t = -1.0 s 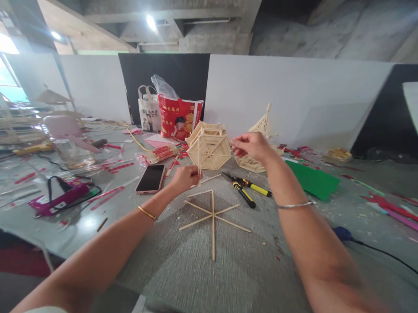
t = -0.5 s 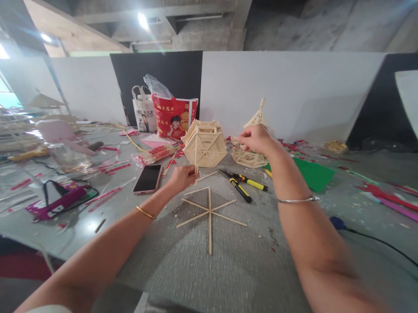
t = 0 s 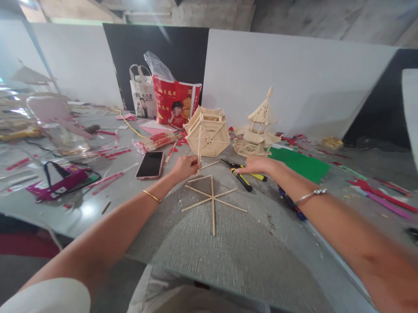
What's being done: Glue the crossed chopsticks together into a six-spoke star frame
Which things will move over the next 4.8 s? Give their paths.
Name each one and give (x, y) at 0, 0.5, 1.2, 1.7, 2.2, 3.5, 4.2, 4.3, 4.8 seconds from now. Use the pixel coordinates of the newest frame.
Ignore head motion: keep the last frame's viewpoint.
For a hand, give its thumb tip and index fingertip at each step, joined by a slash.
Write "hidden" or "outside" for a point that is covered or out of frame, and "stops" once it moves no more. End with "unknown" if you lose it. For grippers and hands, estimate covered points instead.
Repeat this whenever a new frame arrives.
yellow and black cutting pliers: (240, 173) (240, 173) (254, 165) (255, 176) (250, 176) (245, 178) (240, 182) stops
bunch of wooden chopsticks: (199, 152) (198, 149) (198, 151) (196, 152) (201, 157) (208, 166) (204, 167) stops
left hand: (200, 167)/(197, 169) (199, 168)/(196, 170) (199, 168)/(196, 169) (203, 168)/(197, 168) (207, 174)/(202, 172) (209, 186)/(206, 185) (202, 182)/(202, 184) (199, 181)/(201, 184) (198, 182)/(201, 184)
right hand: (236, 173)/(244, 170) (239, 181)/(245, 180) (246, 176)/(249, 174) (251, 185)/(254, 178) (246, 187)/(247, 177) (245, 188)/(246, 187) (243, 190)/(241, 191) (243, 191)/(241, 191) (245, 193)/(243, 194)

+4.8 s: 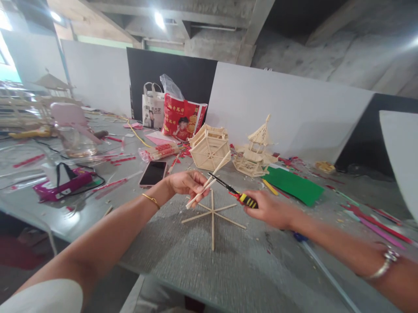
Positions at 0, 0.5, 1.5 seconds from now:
yellow and black cutting pliers: (244, 199) (240, 196) (240, 191)
bunch of wooden chopsticks: (208, 183) (211, 175) (210, 172)
left hand: (203, 194)/(205, 196) (200, 186)/(198, 192) (200, 183)/(198, 190)

